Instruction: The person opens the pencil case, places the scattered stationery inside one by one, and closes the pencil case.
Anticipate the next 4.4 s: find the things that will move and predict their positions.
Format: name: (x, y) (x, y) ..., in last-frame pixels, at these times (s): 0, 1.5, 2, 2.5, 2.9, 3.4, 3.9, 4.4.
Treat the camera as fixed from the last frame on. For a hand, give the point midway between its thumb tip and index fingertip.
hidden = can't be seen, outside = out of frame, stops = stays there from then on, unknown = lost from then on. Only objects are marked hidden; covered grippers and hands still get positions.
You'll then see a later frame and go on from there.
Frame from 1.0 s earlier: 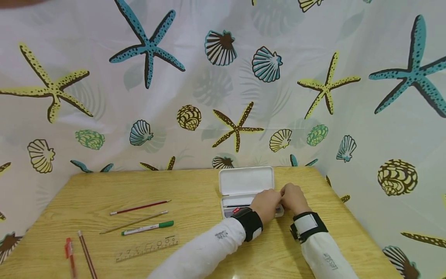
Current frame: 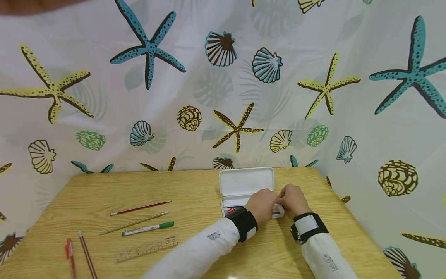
red pencil: (141, 208) (141, 208) (141, 208) (147, 207) (148, 207) (154, 202) (175, 192) (206, 183)
left hand: (270, 205) (162, 185) (153, 199) (150, 205) (149, 204) (156, 200) (175, 190) (204, 182)

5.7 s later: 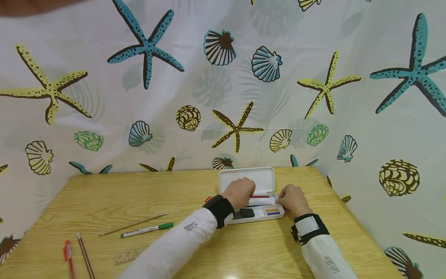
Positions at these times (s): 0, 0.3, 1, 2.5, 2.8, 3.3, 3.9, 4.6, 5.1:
yellow pencil: (134, 224) (134, 224) (134, 224) (134, 224) (134, 224) (134, 224) (157, 214) (181, 195) (209, 189)
left hand: (248, 194) (250, 196) (251, 198) (196, 180) (177, 187) (158, 209) (157, 210) (180, 193) (205, 188)

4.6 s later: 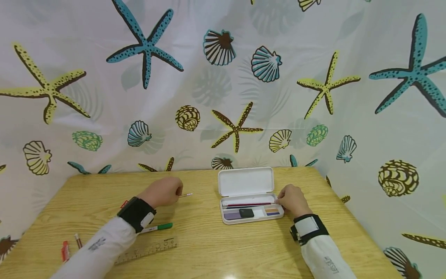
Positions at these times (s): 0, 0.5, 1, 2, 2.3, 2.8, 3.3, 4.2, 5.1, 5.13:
yellow pencil: (181, 196) (209, 190) (232, 186) (254, 189) (258, 192) (262, 196) (262, 202) (265, 203) (252, 203) (252, 203)
left hand: (179, 193) (204, 188) (228, 185) (250, 187) (254, 189) (255, 193) (254, 197) (256, 198) (254, 193) (253, 191)

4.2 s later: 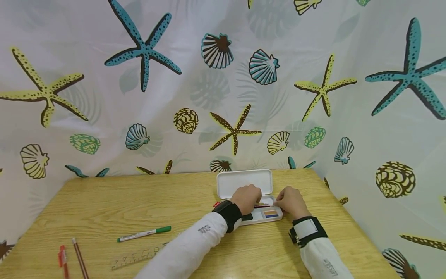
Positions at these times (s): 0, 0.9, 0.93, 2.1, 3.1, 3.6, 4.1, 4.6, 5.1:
yellow pencil: (263, 205) (254, 207) stops
white marker with green cap: (144, 234) (144, 234) (144, 234) (144, 234) (153, 236) (158, 230) (179, 212) (209, 196) (236, 192)
left hand: (255, 200) (253, 195) (252, 193) (194, 187) (159, 231) (161, 224) (180, 207) (209, 192) (235, 189)

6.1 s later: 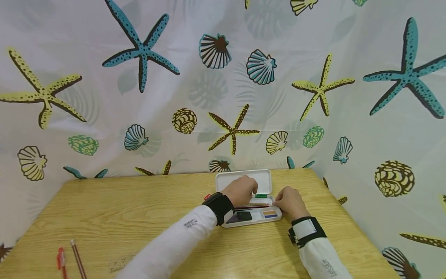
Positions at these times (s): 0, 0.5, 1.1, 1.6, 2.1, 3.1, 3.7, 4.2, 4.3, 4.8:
clear plastic ruler: (123, 263) (123, 263) (123, 263) (123, 263) (123, 263) (123, 263) (159, 249) stops
left hand: (252, 192) (252, 196) (253, 197) (245, 192) (224, 187) (167, 223) (157, 247) (159, 247) (157, 248) (152, 247)

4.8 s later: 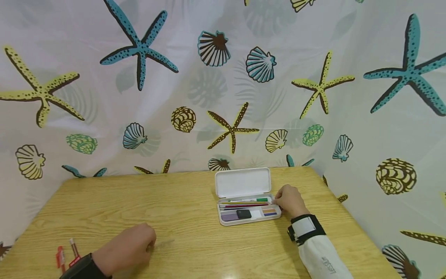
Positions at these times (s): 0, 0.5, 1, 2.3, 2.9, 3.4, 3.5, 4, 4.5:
clear plastic ruler: (160, 246) (159, 239) (179, 213) (261, 195) (265, 198) (266, 199) (265, 199) (266, 200) (266, 203)
left hand: (152, 245) (153, 231) (171, 208) (251, 190) (257, 195) (257, 197) (257, 198) (257, 198) (257, 202)

